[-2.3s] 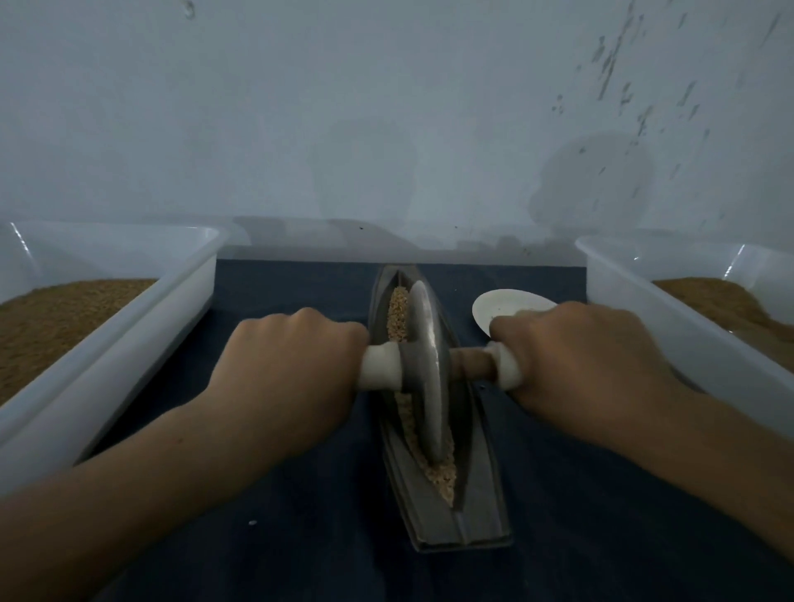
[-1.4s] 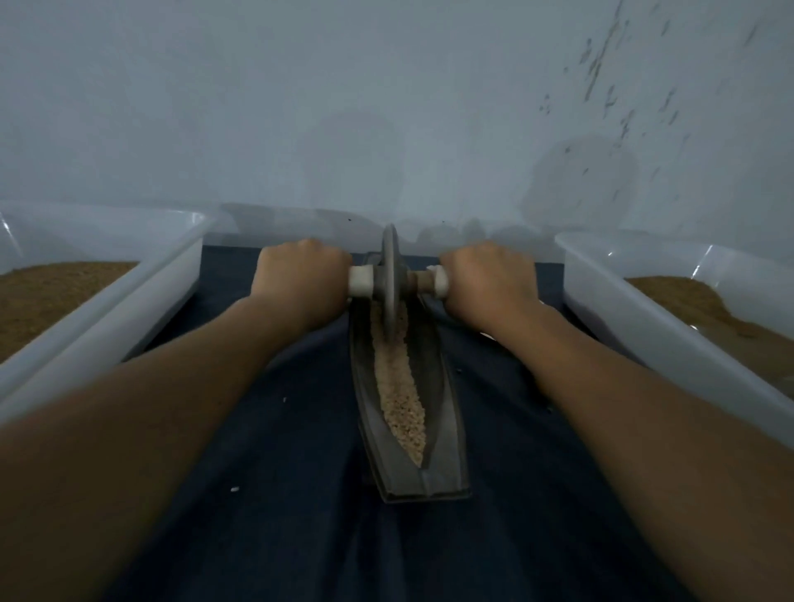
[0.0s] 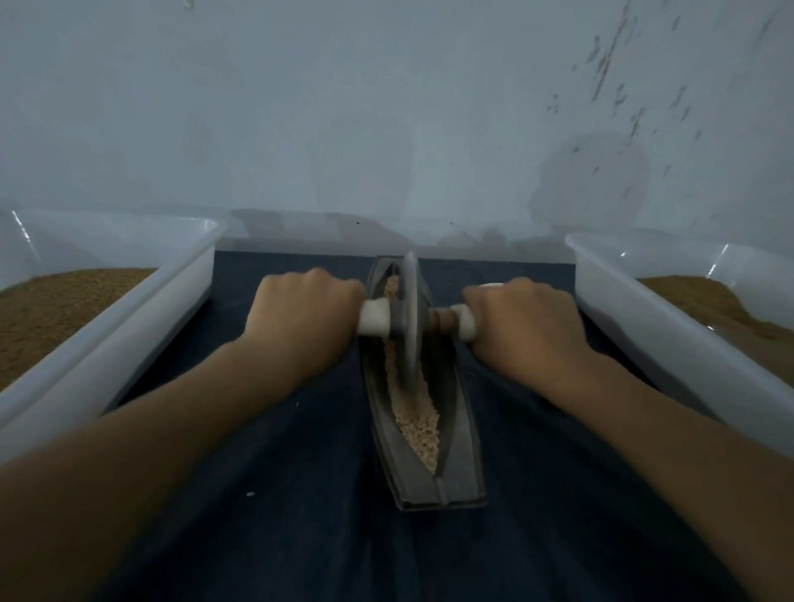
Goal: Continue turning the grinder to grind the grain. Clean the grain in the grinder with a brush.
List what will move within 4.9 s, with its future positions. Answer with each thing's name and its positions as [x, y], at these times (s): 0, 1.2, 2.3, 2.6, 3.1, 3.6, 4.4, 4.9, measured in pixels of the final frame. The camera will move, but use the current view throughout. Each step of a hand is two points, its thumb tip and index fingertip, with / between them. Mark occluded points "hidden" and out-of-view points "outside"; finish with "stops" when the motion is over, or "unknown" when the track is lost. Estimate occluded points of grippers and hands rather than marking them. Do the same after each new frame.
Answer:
metal grinding wheel with white handles: [411, 319] [410, 316] [372, 294] [302, 253] [278, 255] [286, 255] stops
orange-handled brush: hidden hidden [538, 353] [538, 353] [528, 285] [405, 265] [438, 308] [451, 305]
left hand: [342, 323]/[340, 311] [346, 315]/[341, 307] [318, 329]/[314, 327] [298, 324]/[286, 324] [297, 326]/[284, 327] [301, 328]/[290, 326] stops
right hand: [476, 329]/[487, 323] [476, 327]/[484, 319] [530, 312]/[567, 218] [518, 387]/[537, 324] [549, 252]/[554, 262] [402, 239]/[413, 250] [432, 220]/[456, 259] [466, 203]/[487, 247]

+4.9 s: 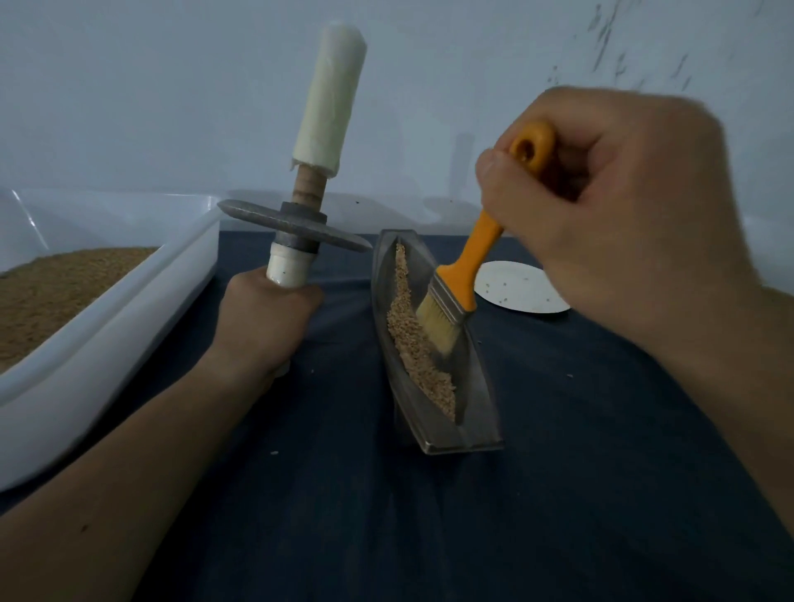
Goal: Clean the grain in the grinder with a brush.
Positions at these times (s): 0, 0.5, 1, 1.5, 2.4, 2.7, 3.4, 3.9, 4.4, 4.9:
metal grinding wheel with white handles: [298, 226] [301, 229] [303, 228] [305, 229] [310, 230] stops
orange-handled brush: [476, 248] [470, 276] [459, 297] [439, 316] [458, 203] [416, 220] [408, 257] [403, 302] [423, 288] [500, 247]
right hand: [487, 151]/[506, 197] [475, 196]/[497, 237] [459, 216]/[480, 253] [435, 240]/[463, 275] [480, 173]/[486, 188] [436, 221]/[443, 229] [429, 233]/[446, 260] [421, 279]/[446, 308] [434, 275]/[446, 291] [548, 249]/[528, 249]

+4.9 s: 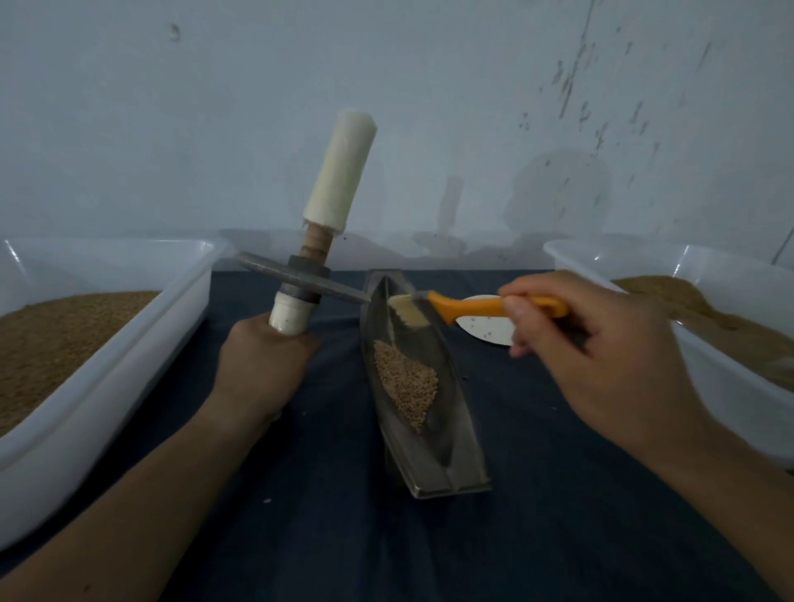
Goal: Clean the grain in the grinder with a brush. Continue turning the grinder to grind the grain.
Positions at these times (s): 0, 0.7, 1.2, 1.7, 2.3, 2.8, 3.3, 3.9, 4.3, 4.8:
metal grinding wheel with white handles: [305, 278] [307, 278] [307, 280] [335, 284] [410, 341] [425, 355] [407, 334] [407, 329] [407, 315] [410, 343]
orange-handled brush: [474, 308] [518, 277] [518, 340] [507, 314] stops
left hand: [309, 344]/[300, 347] [310, 344]/[301, 347] [311, 346]/[301, 349] [304, 321]/[296, 327] [336, 348]/[335, 342] [337, 367]/[339, 350] [343, 343]/[343, 336] [345, 343]/[344, 333] [345, 313]/[344, 307] [343, 348]/[340, 337]
right hand: [520, 298]/[503, 296] [559, 299]/[546, 276] [529, 370]/[535, 355] [516, 293]/[525, 170] [462, 340]/[478, 333] [473, 357]/[504, 359] [457, 339]/[484, 337] [459, 338]/[480, 333] [448, 321]/[459, 316] [468, 353]/[486, 343]

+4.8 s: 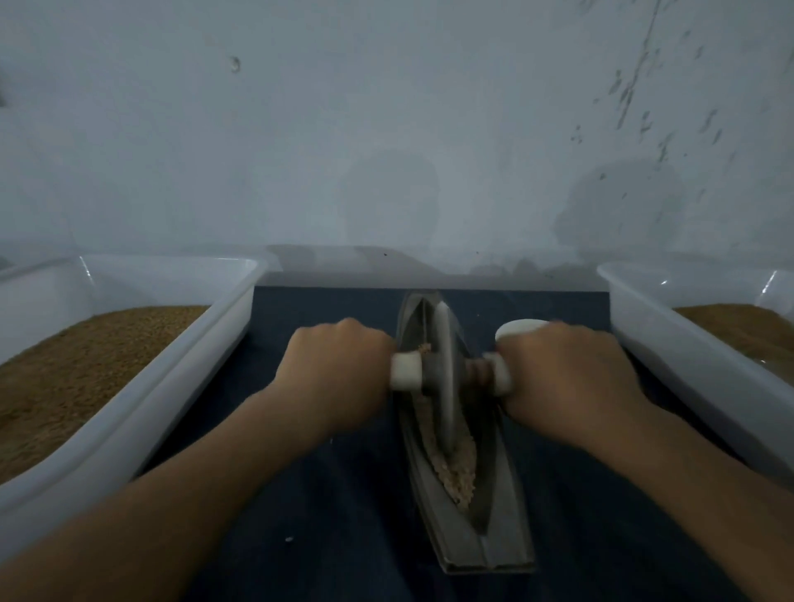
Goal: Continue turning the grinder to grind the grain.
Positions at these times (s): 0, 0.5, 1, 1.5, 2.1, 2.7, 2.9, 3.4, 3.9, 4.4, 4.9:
metal grinding wheel with white handles: [447, 374] [465, 401] [458, 395] [450, 352] [445, 360] [444, 369] [455, 393] [456, 394] [440, 352] [434, 334] [439, 328]
left hand: [376, 374]/[373, 363] [368, 403]/[368, 381] [370, 408]/[364, 394] [377, 354]/[377, 344] [373, 371]/[372, 360] [370, 387]/[370, 373] [361, 404]/[366, 386] [366, 399]/[363, 387] [377, 361]/[377, 352] [377, 339]/[378, 332] [378, 323]/[379, 318]
right hand: [510, 387]/[530, 379] [522, 408]/[549, 404] [522, 404]/[545, 397] [498, 368]/[520, 370] [504, 371]/[520, 368] [508, 374]/[520, 366] [525, 395]/[535, 381] [524, 406]/[550, 395] [496, 365]/[514, 362] [475, 331]/[493, 333] [478, 336]/[493, 339]

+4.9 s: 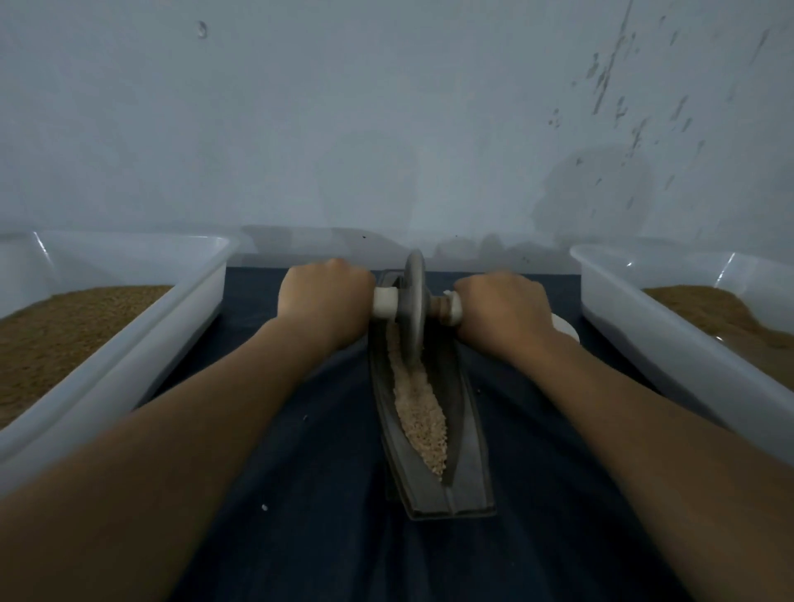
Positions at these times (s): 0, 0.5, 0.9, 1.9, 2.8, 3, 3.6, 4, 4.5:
metal grinding wheel with white handles: [414, 307] [413, 324] [428, 364] [411, 319] [430, 370] [414, 313] [414, 319] [435, 373] [433, 369]
left hand: [354, 302]/[355, 297] [350, 327]/[350, 321] [337, 384]/[343, 358] [354, 321]/[353, 314] [342, 371]/[338, 354] [352, 313]/[351, 309] [352, 317]/[348, 313] [336, 380]/[334, 364] [335, 382]/[337, 361]
right hand: [453, 315]/[468, 317] [465, 330]/[477, 327] [495, 375]/[513, 366] [454, 321]/[469, 315] [496, 373]/[510, 363] [463, 320]/[473, 318] [470, 323]/[480, 321] [503, 379]/[522, 373] [499, 380]/[523, 374]

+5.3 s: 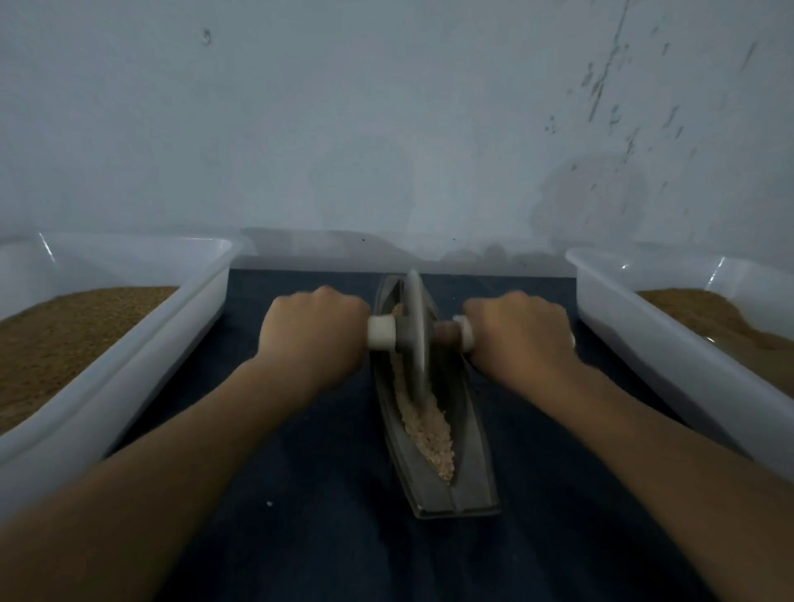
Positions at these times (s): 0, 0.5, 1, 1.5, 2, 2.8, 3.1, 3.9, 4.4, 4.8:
metal grinding wheel with white handles: [417, 334] [434, 365] [430, 367] [426, 351] [419, 322] [427, 370] [422, 311] [421, 347] [420, 315] [420, 339]
left hand: [352, 334]/[352, 331] [347, 359]/[347, 350] [344, 378]/[344, 360] [353, 360]/[349, 348] [358, 321]/[360, 314] [335, 382]/[343, 358] [359, 301]/[360, 298] [349, 359]/[347, 347] [359, 305]/[360, 299] [353, 339]/[350, 331]
right hand: [470, 336]/[479, 334] [490, 367]/[509, 365] [497, 386]/[514, 368] [481, 368]/[501, 359] [462, 327]/[475, 325] [501, 381]/[510, 359] [461, 321]/[472, 320] [476, 350]/[491, 346] [457, 321]/[467, 319] [474, 344]/[479, 336]

